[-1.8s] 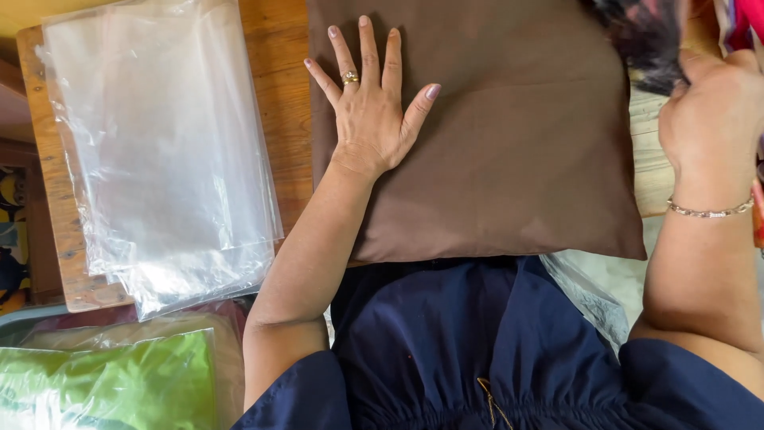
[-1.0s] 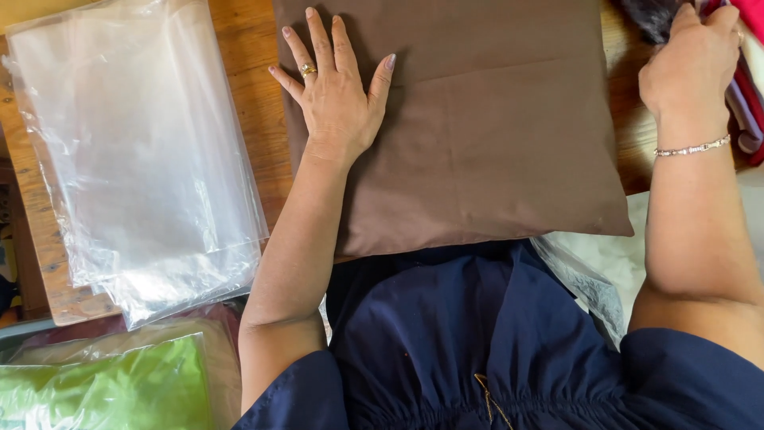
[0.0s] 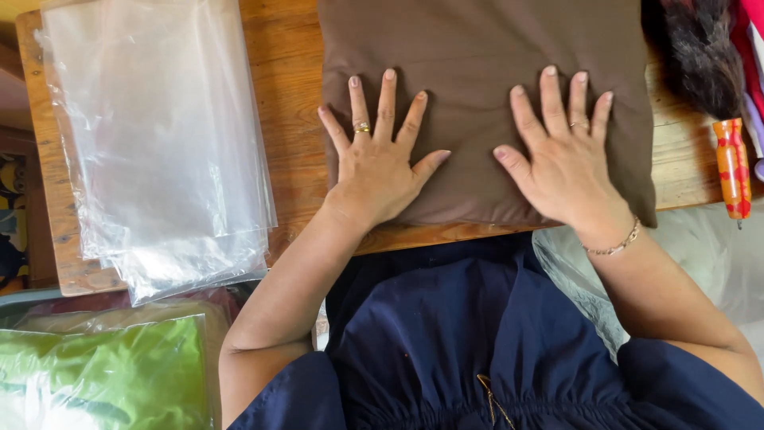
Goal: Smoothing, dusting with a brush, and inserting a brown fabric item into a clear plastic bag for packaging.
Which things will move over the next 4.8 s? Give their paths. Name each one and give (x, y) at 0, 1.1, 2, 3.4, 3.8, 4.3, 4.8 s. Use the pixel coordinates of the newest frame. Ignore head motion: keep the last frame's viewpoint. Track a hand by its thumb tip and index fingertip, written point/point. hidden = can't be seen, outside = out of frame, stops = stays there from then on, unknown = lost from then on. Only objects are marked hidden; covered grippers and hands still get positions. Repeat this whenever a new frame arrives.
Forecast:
brown fabric cushion: (487, 84) (503, 70) (473, 86) (375, 157) stops
clear plastic zip bag: (161, 143) (161, 143) (161, 143) (161, 143) (171, 166) (163, 174) (198, 157)
left hand: (446, 151)/(419, 85) (454, 7)/outside (436, 53)/outside (259, 113)/(216, 106) (240, 125)/(237, 133) (252, 115)/(243, 124) (271, 108)/(222, 87)
right hand: (500, 151)/(523, 88) (458, 25)/outside (559, 82)/(567, 35) (471, 101)/(467, 47) (349, 114)/(341, 76) (239, 91)/(270, 121) (259, 72)/(276, 69)

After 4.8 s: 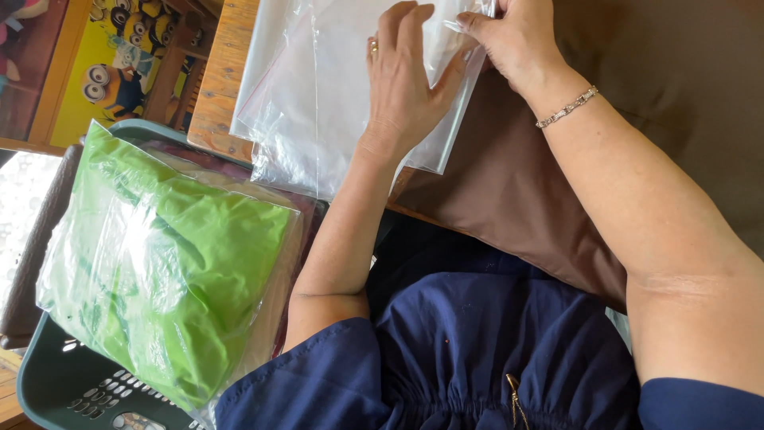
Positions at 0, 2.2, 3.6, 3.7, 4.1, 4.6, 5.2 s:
brown fabric cushion: (621, 113) (621, 113) (621, 113) (621, 113) (621, 113) (621, 113) (673, 149)
clear plastic zip bag: (376, 72) (587, 118) (522, 86) (522, 85) (523, 84) (527, 77) (516, 62)
left hand: (466, 55)/(433, 16) (562, 66)/outside (663, 115)/(653, 58) (678, 125)/(653, 69) (631, 86)/(617, 79) (653, 49)/outside (603, 129)/outside

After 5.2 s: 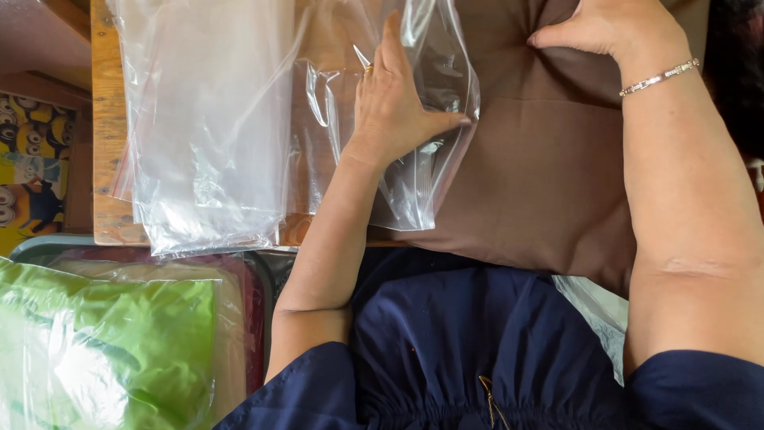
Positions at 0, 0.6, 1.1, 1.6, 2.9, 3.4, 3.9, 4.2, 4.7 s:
brown fabric cushion: (531, 119) (546, 146) (614, 105) (607, 131) (593, 117) (587, 130) (589, 105) (590, 90) (604, 109)
clear plastic zip bag: (358, 90) (348, 96) (345, 100) (358, 95) (385, 90) (406, 81) (420, 56) (464, 60) (446, 72)
left hand: (466, 120)/(387, 15) (458, 129)/(381, 20) (438, 76)/(424, 46) (430, 62)/(421, 76) (465, 115)/(506, 50) (522, 123)/(547, 55) (426, 131)/(425, 112) (504, 171)/(501, 156) (582, 132)/(601, 133)
right hand: (533, 42)/(579, 39) (483, 260)/(520, 167) (675, 104)/(696, 38) (740, 107)/(700, 63) (626, 101)/(592, 61) (595, 111)/(572, 43) unknown

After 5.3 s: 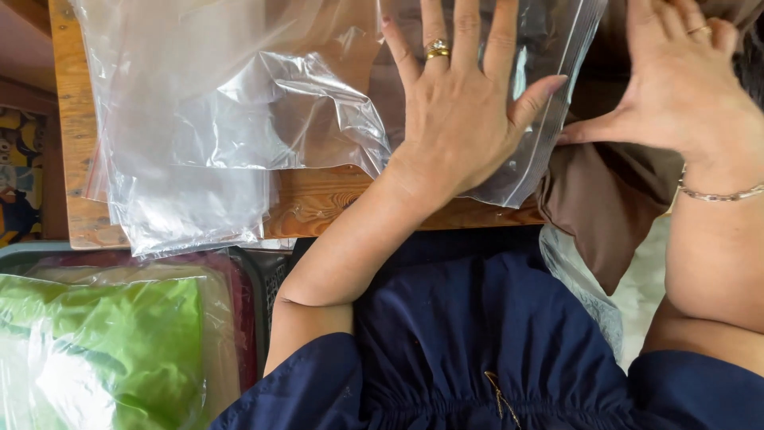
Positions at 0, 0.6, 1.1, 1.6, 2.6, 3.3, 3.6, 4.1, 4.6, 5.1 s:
brown fabric cushion: (567, 96) (540, 80) (538, 90) (517, 94) (503, 94) (505, 95) (485, 99) (540, 82) (488, 74) (513, 85)
clear plastic zip bag: (394, 78) (366, 76) (377, 97) (374, 98) (368, 99) (383, 103) (403, 100) (447, 94) (465, 93) (477, 86)
left hand: (561, 82)/outside (524, 69)/outside (528, 38)/outside (522, 52)/outside (476, 68)/outside (496, 57)/outside unknown
right hand: (558, 142)/outside (553, 65)/(539, 87) (572, 76)/(563, 112) (529, 109)/(483, 73) unknown

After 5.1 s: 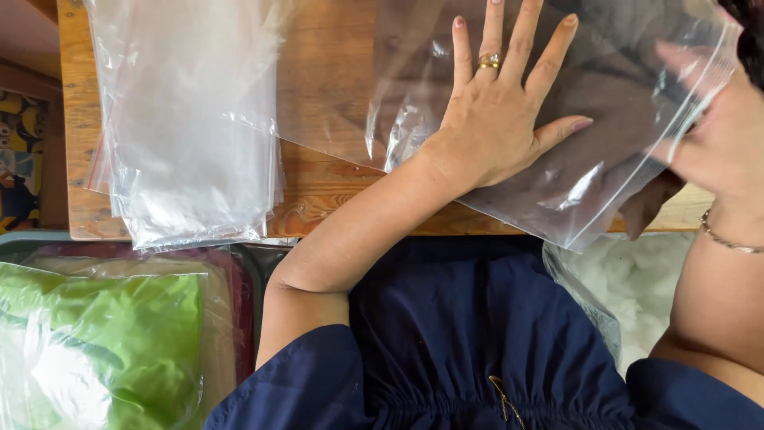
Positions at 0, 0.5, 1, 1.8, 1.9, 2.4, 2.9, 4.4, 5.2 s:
brown fabric cushion: (525, 90) (472, 81) (457, 81) (416, 84) (408, 82) (511, 82) (435, 89) (448, 82) (449, 82)
clear plastic zip bag: (489, 90) (478, 87) (475, 92) (452, 96) (450, 94) (523, 88) (482, 95) stops
left hand: (590, 119)/(569, 19) (626, 139)/(612, 34) (612, 137)/(586, 36) (562, 102)/(519, 13) (567, 102)/(524, 11) (605, 115)/(591, 13) (595, 140)/(562, 37) (541, 120)/(525, 34) (542, 111)/(535, 30)
right hand: (634, 129)/(663, 49) (594, 113)/(631, 36) (581, 123)/(623, 37) (576, 99)/(554, 73) (590, 95)/(559, 75) (678, 46)/(677, 14) (577, 115)/(590, 59) (647, 58)/(634, 32) (633, 54)/(632, 19)

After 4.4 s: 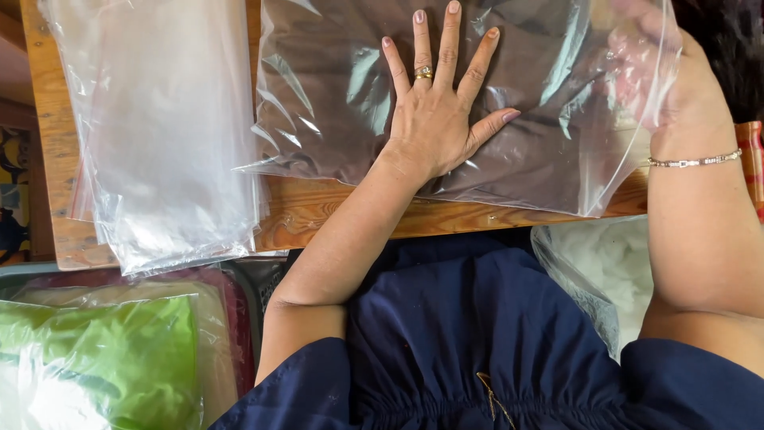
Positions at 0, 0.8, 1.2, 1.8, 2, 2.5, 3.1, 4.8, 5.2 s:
brown fabric cushion: (424, 84) (426, 83) (421, 92) (426, 92) (427, 92) (432, 83) (465, 89) (452, 89) (450, 90)
clear plastic zip bag: (460, 90) (462, 88) (456, 91) (467, 92) (462, 92) (456, 83) (483, 89) (471, 88) (463, 90)
left hand: (518, 115)/(495, 32) (518, 106)/(504, 27) (522, 101)/(503, 29) (525, 94)/(487, 17) (527, 95)/(479, 31) (487, 122)/(443, 54) (500, 122)/(452, 40) (501, 57)/outside (498, 53)/outside
right hand: (617, 46)/(604, 21) (607, 42)/(603, 7) (565, 156)/(577, 163) (719, 91)/(591, 123) (595, 154)/(588, 111) (632, 59)/(620, 57) (695, 18)/(683, 35) unknown

